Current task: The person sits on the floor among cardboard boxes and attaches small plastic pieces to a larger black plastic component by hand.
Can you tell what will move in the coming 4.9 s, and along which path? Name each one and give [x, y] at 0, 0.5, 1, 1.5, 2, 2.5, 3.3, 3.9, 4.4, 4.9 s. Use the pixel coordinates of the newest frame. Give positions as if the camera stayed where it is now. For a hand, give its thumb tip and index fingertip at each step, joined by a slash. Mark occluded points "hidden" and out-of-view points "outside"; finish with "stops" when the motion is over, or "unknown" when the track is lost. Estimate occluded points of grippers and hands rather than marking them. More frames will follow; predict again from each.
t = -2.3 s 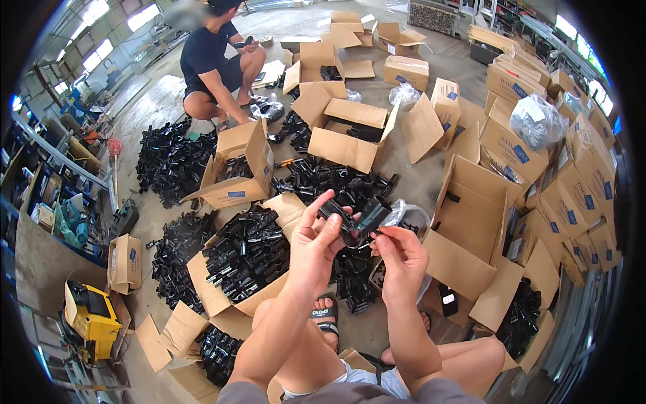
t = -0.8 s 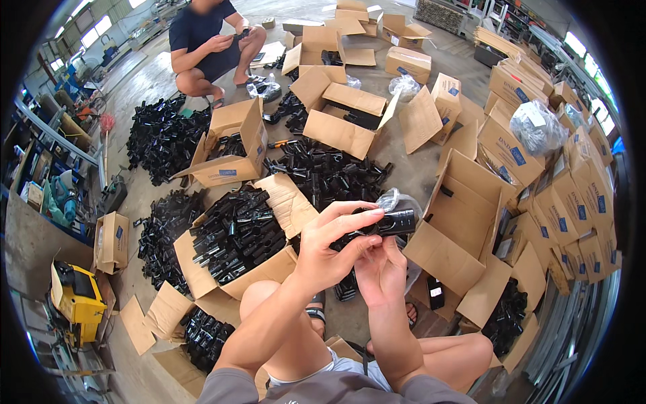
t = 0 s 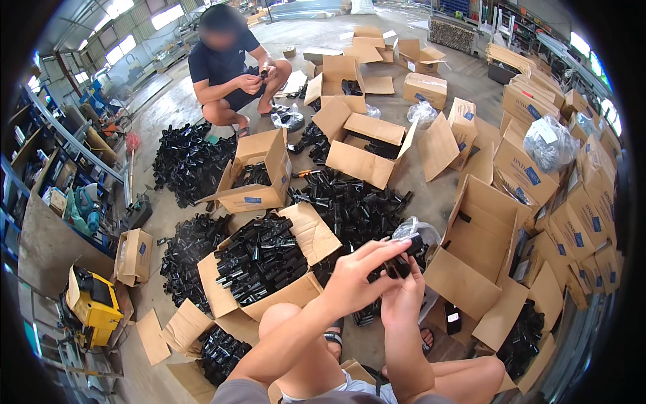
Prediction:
black elbow pipe joint: [398, 259] [394, 257] [376, 251] [383, 258] [378, 249] [379, 246] [378, 243] stops
left hand: [394, 278]/[402, 242] [385, 252]/[392, 248] [367, 240]/[370, 230] [373, 245]/[377, 236] [372, 240]/[371, 227] [376, 247]/[372, 228] stops
right hand: [407, 257]/[401, 250] [396, 259]/[403, 248] [400, 304]/[404, 300] [410, 306]/[412, 303] [404, 275]/[402, 271] [391, 253]/[395, 245] [386, 254]/[391, 242] [384, 255]/[390, 244] stops

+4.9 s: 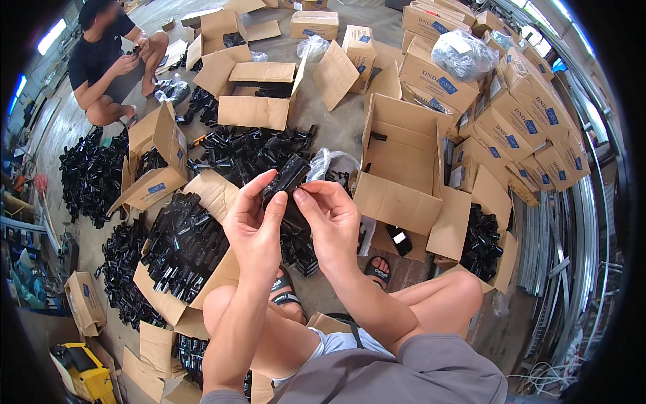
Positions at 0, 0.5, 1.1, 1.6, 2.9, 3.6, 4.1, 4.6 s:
black elbow pipe joint: [286, 182] [287, 182] [288, 184] [289, 183] [287, 182] [320, 227] [421, 239] hidden
left hand: [283, 195]/[271, 174] [284, 194]/[271, 172] [285, 195]/[271, 171] [285, 194]/[272, 170] [287, 197]/[276, 173] [328, 234]/[328, 208] [342, 241]/[342, 211] [309, 222]/[308, 223]
right hand: [299, 194]/[303, 187] [296, 199]/[299, 187] [299, 196]/[300, 187] [297, 196]/[299, 190] [300, 194]/[298, 187] [348, 216]/[315, 211] [443, 236]/[424, 230] [372, 241]/[360, 249]

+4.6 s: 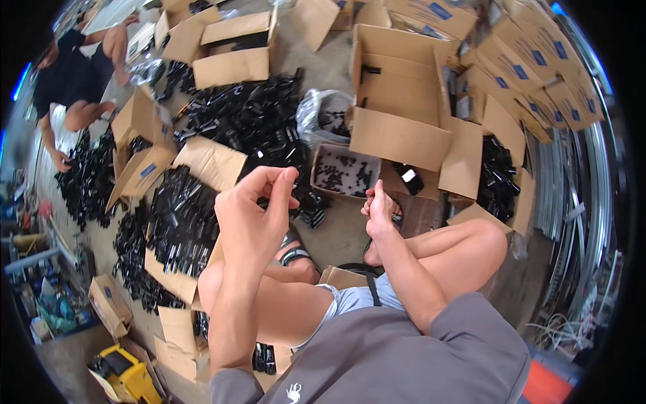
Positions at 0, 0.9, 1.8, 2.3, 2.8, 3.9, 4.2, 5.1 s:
black elbow joint half shell: hidden [315, 225] [259, 176] [272, 196] [329, 185] [328, 93] [354, 131] [338, 166]
black elbow joint half shell: [363, 103] [363, 103] [363, 103] [375, 116] hidden [342, 196] [340, 172] [333, 180]
left hand: [287, 172]/[289, 173] [252, 158]/[251, 155] [272, 167]/[272, 154] [294, 153]/[290, 137] [293, 139]/[289, 137] [275, 167]/[265, 153] [315, 193]/[305, 172] [325, 202]/[316, 182]
right hand: [377, 182]/[365, 192] [325, 233]/[324, 230] [297, 171]/[294, 173] [370, 100]/[377, 99] [365, 85]/[371, 88] [343, 213]/[332, 192] [324, 155]/[313, 123] [331, 179]/[321, 155]

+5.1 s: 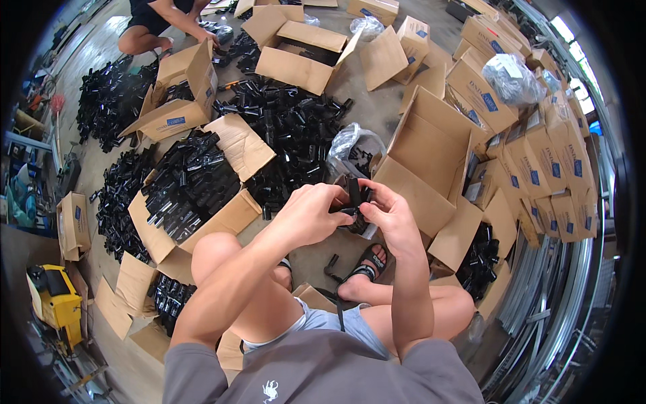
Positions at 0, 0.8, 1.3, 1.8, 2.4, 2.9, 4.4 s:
black elbow joint half shell: [349, 200] [351, 192] [362, 183] [342, 163] [315, 143] [284, 141] [338, 153]
black elbow joint half shell: [361, 207] [409, 203] [392, 186] [360, 164] [299, 92] [276, 86] [334, 148]
left hand: [350, 221]/[347, 203] [344, 212]/[349, 186] [365, 182]/[360, 155] [340, 161]/[336, 134] [309, 144]/[302, 123] [271, 124]/[279, 122] [334, 170]/[329, 128]
right hand: [362, 205]/[360, 182] [362, 204]/[367, 183] [392, 193]/[394, 173] [387, 178]/[382, 177] [361, 157]/[360, 158] [361, 153]/[364, 152] [364, 167]/[354, 157]

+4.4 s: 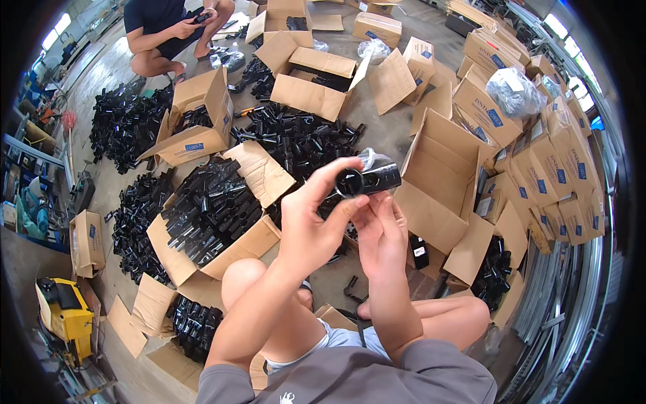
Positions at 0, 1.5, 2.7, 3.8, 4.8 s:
black elbow joint half shell: [361, 183] [340, 188] [349, 182] [344, 164] [348, 166]
black elbow joint half shell: [367, 185] [344, 193] [353, 188] [347, 166] [352, 168]
left hand: [360, 199]/[354, 162] [327, 176]/[325, 170] [334, 171]/[330, 163] [339, 175]/[331, 158] [346, 178]/[337, 157]
right hand: [384, 195]/[375, 185] [383, 233]/[383, 234] [377, 224]/[377, 223] [351, 175]/[352, 172] [357, 175]/[359, 173]

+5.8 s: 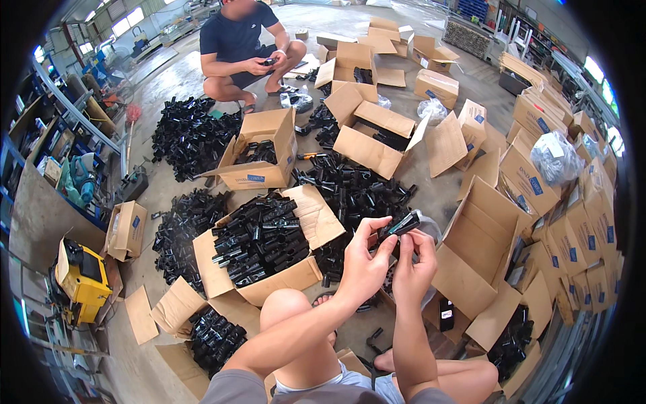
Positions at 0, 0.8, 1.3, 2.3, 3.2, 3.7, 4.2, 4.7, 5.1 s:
black elbow joint half shell: [398, 228] [396, 256] [396, 257] [386, 229] [374, 225] [385, 227] [395, 235] [408, 244] [412, 247]
black elbow joint half shell: [401, 230] [400, 265] [401, 264] [389, 231] [379, 227] [390, 229] [400, 239] [412, 248] [417, 252]
left hand: [394, 237]/[390, 221] [395, 259]/[400, 239] [395, 256]/[398, 237] [390, 240]/[385, 216] [360, 210]/[366, 208] [366, 211]/[375, 212] [388, 229]/[385, 207] [401, 247]/[399, 214] [405, 253]/[405, 218]
right hand: [405, 238]/[408, 234] [403, 279]/[411, 259] [412, 271]/[413, 256] [409, 247]/[410, 244] [398, 244]/[399, 237] [405, 244]/[406, 239] [419, 246]/[414, 244] [421, 254]/[417, 246] [427, 261]/[415, 240]

